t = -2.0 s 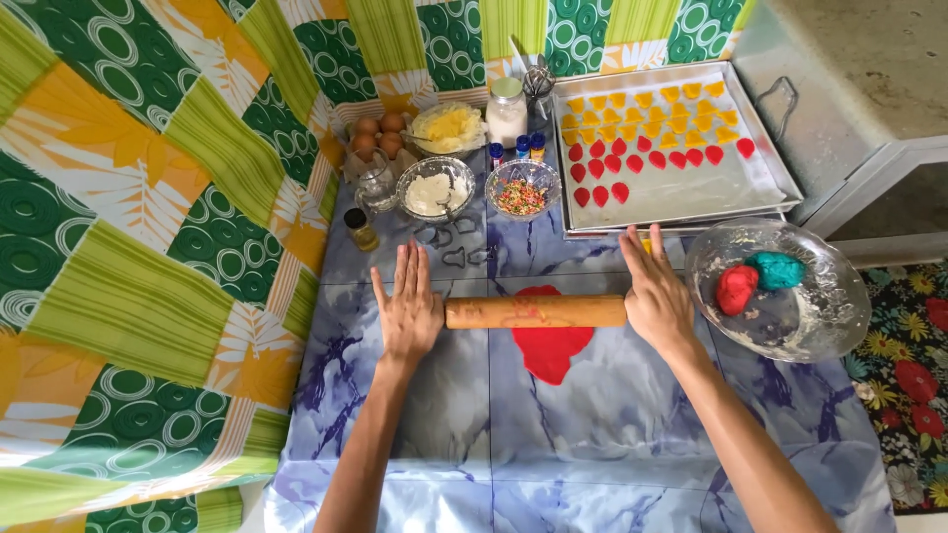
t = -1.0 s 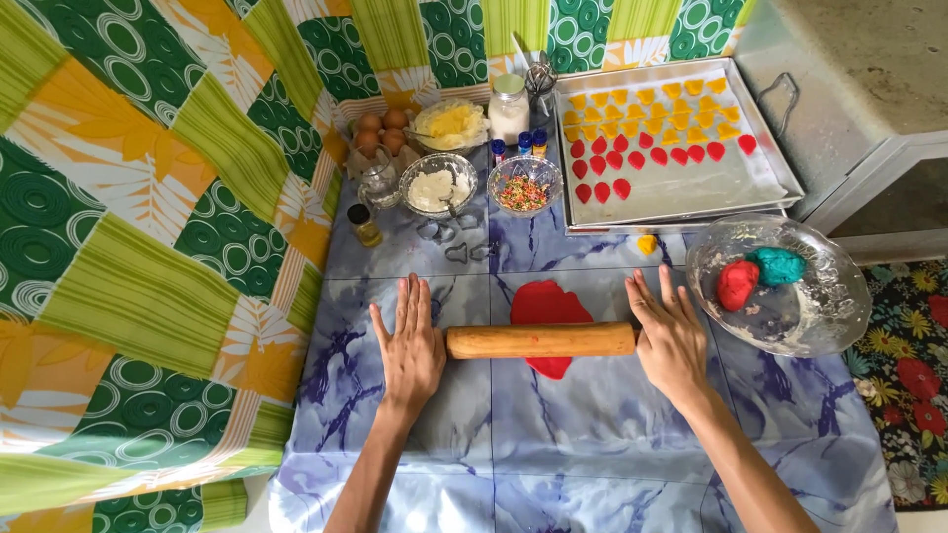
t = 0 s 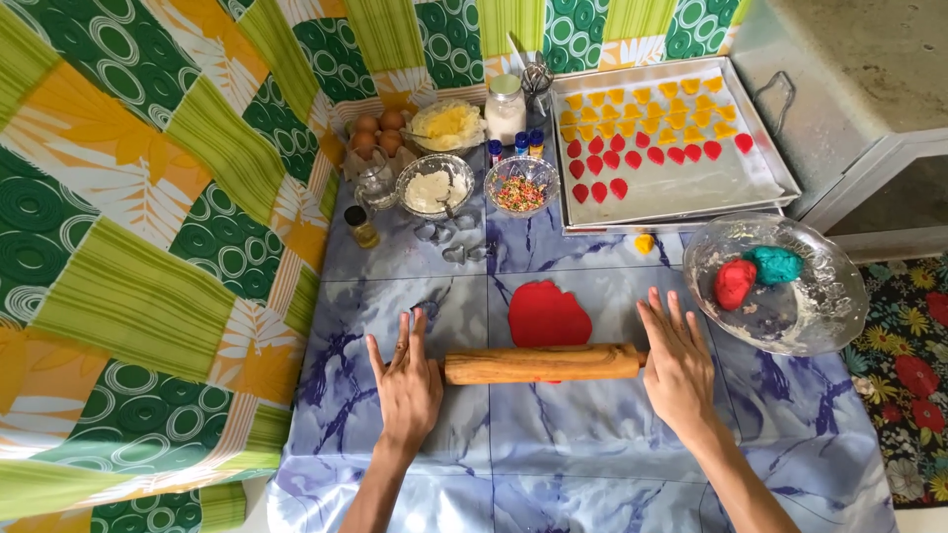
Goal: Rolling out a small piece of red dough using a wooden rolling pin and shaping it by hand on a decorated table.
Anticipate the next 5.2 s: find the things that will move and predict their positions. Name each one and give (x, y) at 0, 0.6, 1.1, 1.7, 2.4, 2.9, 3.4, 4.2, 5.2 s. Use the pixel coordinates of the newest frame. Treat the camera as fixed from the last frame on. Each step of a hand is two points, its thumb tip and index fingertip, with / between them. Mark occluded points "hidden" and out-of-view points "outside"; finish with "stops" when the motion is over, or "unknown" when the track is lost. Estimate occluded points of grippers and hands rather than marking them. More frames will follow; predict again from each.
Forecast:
wooden rolling pin: (542, 364) (543, 383) (541, 355) (538, 331) (538, 321) (534, 300) (533, 286) (534, 280) (537, 325)
left hand: (424, 362)/(418, 312) (417, 389)/(419, 339) (424, 348)/(425, 298) (428, 318)/(428, 271) (424, 308)/(429, 261) (420, 280)/(434, 234) (422, 270)/(439, 216) (425, 268)/(429, 202) (426, 318)/(436, 272)
right hand: (669, 347)/(641, 303) (678, 369)/(652, 330) (657, 329)/(637, 294) (653, 304)/(632, 261) (650, 295)/(633, 242) (642, 270)/(627, 216) (636, 254)/(620, 205) (637, 246)/(623, 197) (647, 306)/(629, 268)

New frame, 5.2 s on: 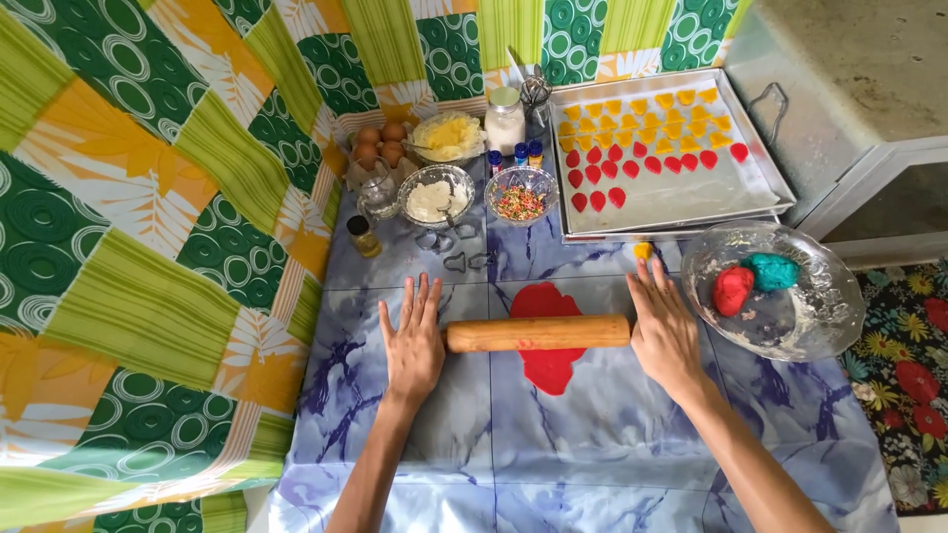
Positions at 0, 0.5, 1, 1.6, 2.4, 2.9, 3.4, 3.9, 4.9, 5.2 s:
wooden rolling pin: (538, 333) (540, 350) (543, 371) (542, 353) (546, 389) (544, 364) (538, 324) (534, 298) (533, 281) (534, 284)
left hand: (427, 327)/(437, 281) (424, 348)/(434, 302) (411, 374)/(423, 329) (423, 343)/(432, 301) (415, 388)/(426, 347) (426, 355)/(432, 317) (426, 310)/(428, 259) (428, 282)/(429, 222) (428, 255)/(429, 198) (431, 263)/(431, 203)
right hand: (647, 313)/(628, 276) (652, 335)/(636, 298) (667, 357)/(647, 312) (664, 337)/(639, 295) (679, 378)/(652, 337) (658, 343)/(635, 307) (646, 295)/(628, 249) (637, 263)/(632, 213) (633, 227)/(626, 177) (633, 236)/(626, 185)

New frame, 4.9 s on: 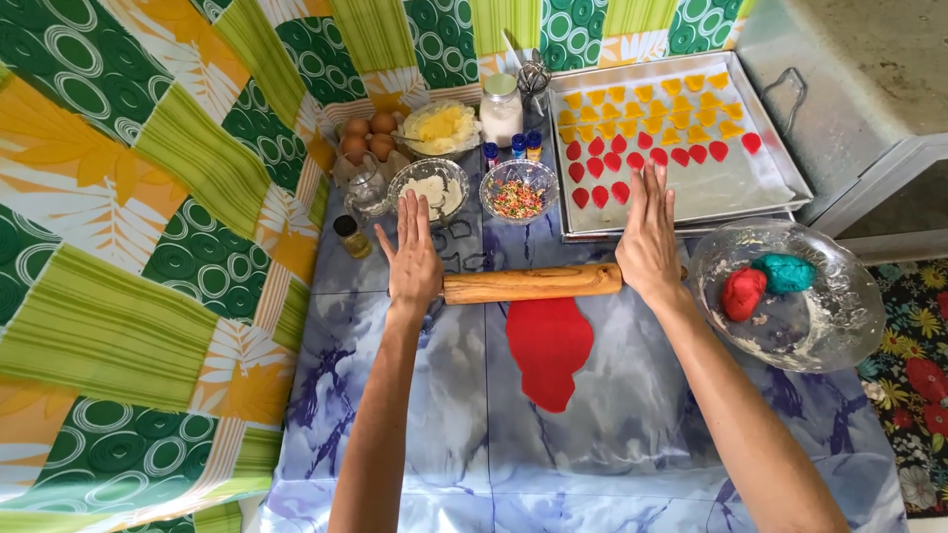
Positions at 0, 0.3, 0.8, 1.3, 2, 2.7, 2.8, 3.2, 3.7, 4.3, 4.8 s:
wooden rolling pin: (532, 283) (532, 286) (535, 310) (538, 338) (542, 369) (535, 393) (538, 392) (519, 336) (308, 256) (297, 248) (317, 239)
left hand: (421, 256)/(421, 196) (424, 264)/(423, 200) (423, 291)/(425, 235) (429, 329)/(423, 277) (424, 368)/(416, 321) (508, 421)/(481, 368) (510, 421)/(477, 385) (477, 385)/(449, 351) (341, 312)/(339, 328) (317, 282)/(312, 309) (333, 268)/(307, 287)
right hand: (638, 225)/(631, 173) (637, 235)/(631, 181) (643, 281)/(631, 220) (653, 317)/(631, 266) (669, 347)/(637, 304) (679, 348)/(664, 318) (666, 346)/(667, 319) (662, 376)/(684, 315) (610, 345)/(652, 304) (627, 338)/(627, 324) (627, 337)/(628, 324)

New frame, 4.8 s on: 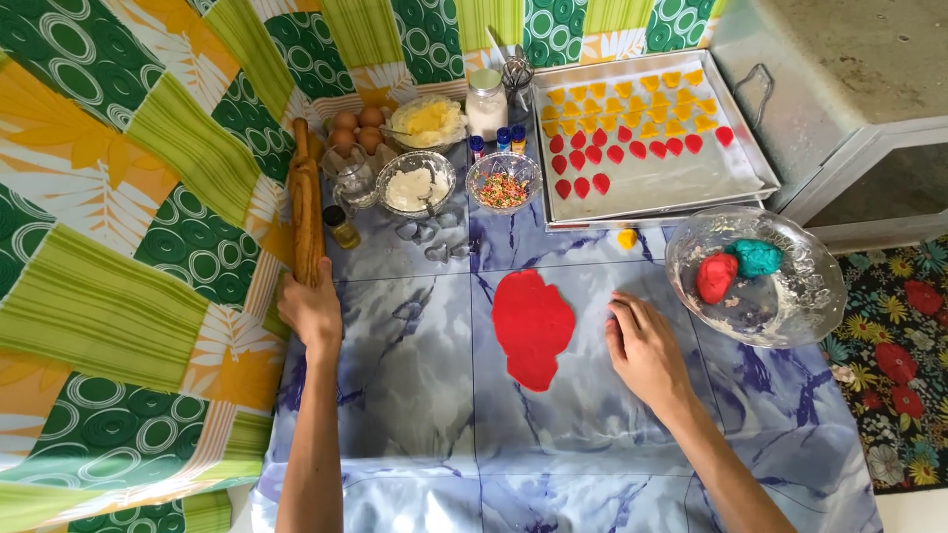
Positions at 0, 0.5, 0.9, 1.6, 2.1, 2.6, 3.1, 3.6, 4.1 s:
teardrop metal cookie cutter: (412, 306) (412, 306) (412, 306) (449, 301) (514, 285) (523, 282) stops
left hand: (323, 258)/(297, 278) (329, 260)/(298, 269) (376, 270)/(367, 271) (476, 317)/(468, 296) (527, 293)/(512, 250) (532, 292)/(522, 251) (514, 281)/(515, 262) (530, 294)/(522, 272) (530, 290)/(519, 275)
right hand: (608, 321)/(609, 309) (609, 320)/(608, 309) (608, 320)/(608, 309) (610, 321)/(609, 309) (609, 320)/(609, 310) (609, 320)/(609, 310) (599, 320)/(599, 305) (556, 261)/(553, 261) (562, 261)/(559, 264)

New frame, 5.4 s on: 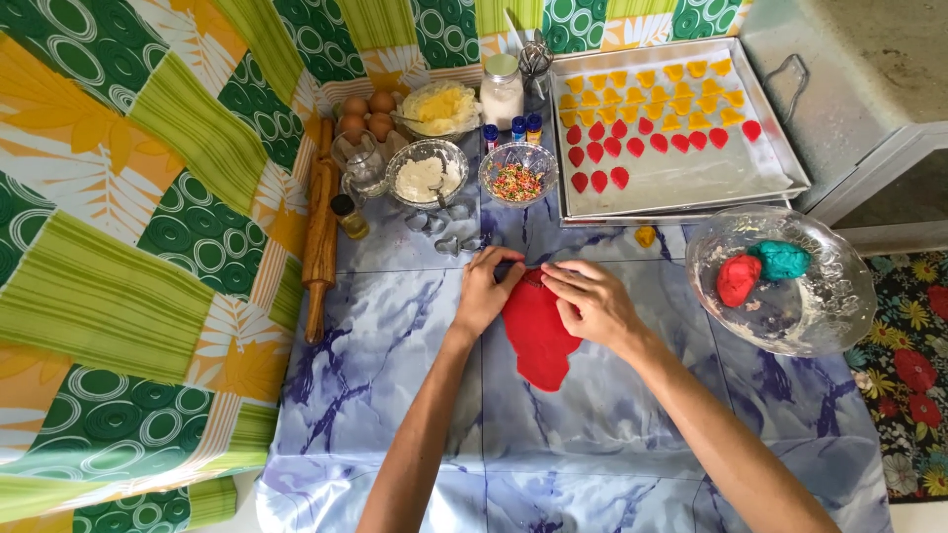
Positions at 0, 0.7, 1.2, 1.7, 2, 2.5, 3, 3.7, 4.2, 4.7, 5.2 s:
teardrop metal cookie cutter: (532, 277) (534, 277) (537, 276) (537, 277) (536, 276) (536, 276) (533, 276) (533, 278) (535, 277) (534, 277) (498, 253)
left hand: (523, 265)/(524, 260) (532, 279)/(531, 265) (534, 275)/(531, 295) (538, 291)/(535, 286) (543, 297)/(532, 273) (519, 284)/(523, 271) (519, 279)/(527, 268) (521, 277)/(528, 272) (540, 282)/(528, 265) (542, 280)/(532, 270) (507, 259)/(513, 242)
right hand: (562, 291)/(541, 281) (564, 298)/(539, 285) (567, 293)/(544, 285) (566, 293)/(545, 286) (563, 292)/(539, 263) (574, 285)/(547, 264) (566, 291)/(534, 262) (559, 293)/(533, 264) (584, 270)/(566, 257) (581, 270)/(565, 259) (576, 272)/(558, 259)

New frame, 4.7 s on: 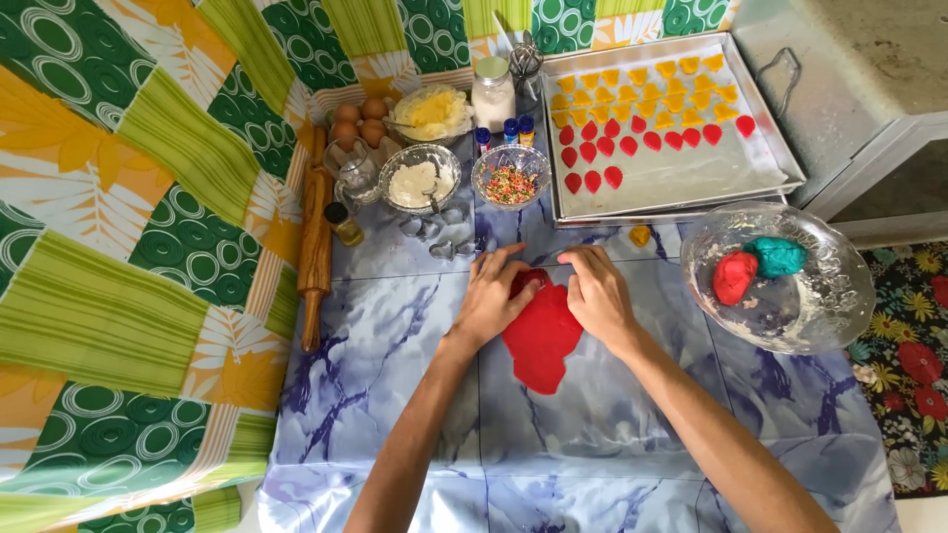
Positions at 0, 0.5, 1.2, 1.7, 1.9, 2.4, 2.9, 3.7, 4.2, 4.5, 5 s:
teardrop metal cookie cutter: (530, 280) (493, 257) hidden hidden hidden hidden hidden (533, 273) stops
left hand: (538, 282)/(528, 273) (502, 263)/(507, 246) (519, 273)/(518, 275) (517, 271)/(515, 274) (517, 270)/(515, 271) (508, 268)/(507, 270) (534, 280)/(539, 270) (536, 277)/(536, 278) (532, 273)/(535, 258) (537, 280)/(535, 254) (531, 278)/(531, 251)
right hand: (577, 271)/(560, 261) (572, 274)/(554, 261) (547, 276)/(537, 267) (531, 273)/(532, 264) (530, 276)/(533, 266) (544, 257)/(544, 255) (561, 256)/(546, 245) (563, 251)/(552, 232) (549, 284)/(544, 280) stops

